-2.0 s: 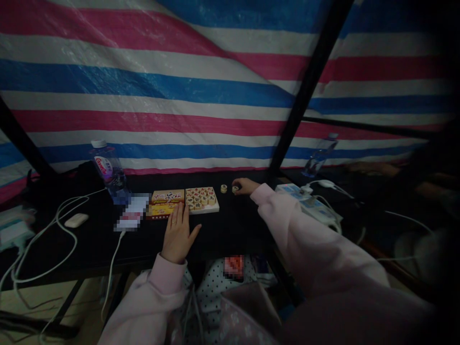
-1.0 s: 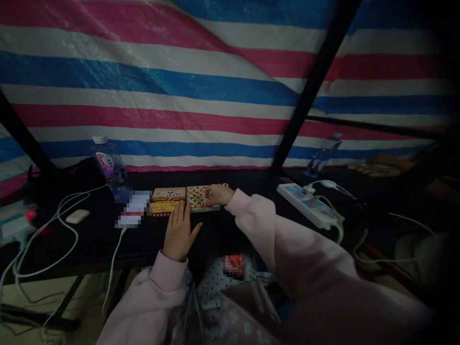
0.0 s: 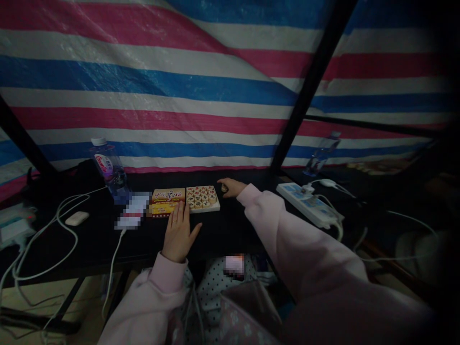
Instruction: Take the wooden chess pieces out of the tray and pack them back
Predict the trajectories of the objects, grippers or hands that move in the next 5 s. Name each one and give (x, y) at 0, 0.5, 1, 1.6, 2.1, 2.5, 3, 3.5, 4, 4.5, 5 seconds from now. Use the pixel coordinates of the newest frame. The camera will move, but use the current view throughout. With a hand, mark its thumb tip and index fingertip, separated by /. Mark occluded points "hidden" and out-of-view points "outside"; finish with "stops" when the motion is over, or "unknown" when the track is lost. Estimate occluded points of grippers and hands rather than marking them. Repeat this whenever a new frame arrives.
yellow-orange printed box lid: (167, 202) (167, 202) (167, 202) (167, 202) (167, 202) (167, 202) (167, 202) (167, 207) (163, 210) (166, 210) (188, 199)
round wooden chess piece: (224, 189) (224, 192) (226, 196) (216, 198) (214, 202) (214, 203) (213, 202) (214, 203) hidden hidden hidden
right hand: (224, 195)/(217, 183) (225, 196)/(219, 194) (226, 203)/(220, 196) (216, 204)/(210, 201) (214, 208)/(209, 203) (215, 207)/(211, 203) (214, 204)/(212, 203) (213, 194)/(211, 190) (215, 195)/(211, 186) stops

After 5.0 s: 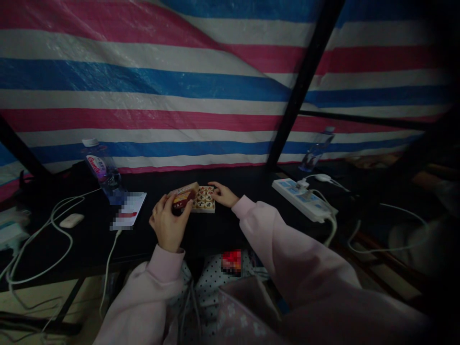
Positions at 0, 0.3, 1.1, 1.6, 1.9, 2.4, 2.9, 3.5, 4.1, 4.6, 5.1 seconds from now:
yellow-orange printed box lid: (182, 197) (200, 191) (200, 196) (198, 194) (195, 195) (195, 197) (196, 196) stops
left hand: (189, 202)/(176, 194) (213, 205)/(199, 191) (210, 211)/(204, 198) (207, 207)/(194, 195) (205, 208)/(189, 195) (203, 213)/(188, 198) (200, 198)/(190, 196) (198, 187)/(193, 185) (196, 184)/(194, 184) (190, 179)/(189, 181) (189, 179)/(188, 181)
right hand: (211, 195)/(207, 184) (218, 186)/(210, 180) (210, 191)/(210, 184) (207, 194)/(206, 184) (207, 195)/(204, 183) (207, 196)/(205, 188) (211, 191)/(209, 190) (213, 187)/(216, 187) (215, 186)/(217, 186) (217, 188)/(219, 187) (219, 191)/(218, 188)

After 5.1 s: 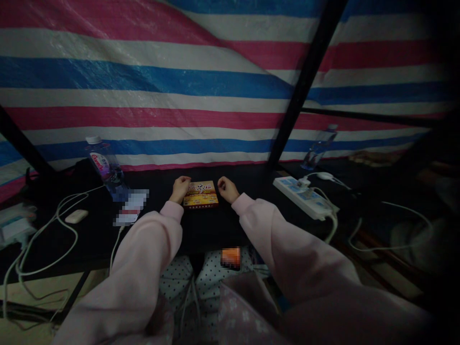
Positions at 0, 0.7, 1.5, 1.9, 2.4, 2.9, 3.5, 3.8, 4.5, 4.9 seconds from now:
yellow-orange printed box lid: (201, 194) (201, 194) (201, 194) (200, 194) (193, 179) (169, 193) (168, 198) stops
left hand: (191, 177)/(190, 179) (192, 177)/(191, 179) (213, 196)/(201, 180) (212, 207)/(203, 180) (206, 192)/(193, 164) (177, 212)/(175, 174) (177, 214)/(174, 183) (176, 213)/(175, 183) (180, 204)/(175, 183) (175, 181)/(169, 177)

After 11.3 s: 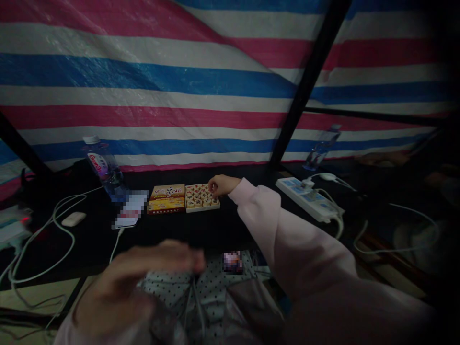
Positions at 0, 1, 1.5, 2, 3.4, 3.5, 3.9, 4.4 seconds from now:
right hand: (213, 198)/(210, 194) (212, 202)/(210, 193) (218, 189)/(214, 184) (217, 190)/(213, 181) (205, 201)/(205, 198) (204, 202)/(204, 199) (202, 207)/(202, 197) (206, 199)/(204, 189)

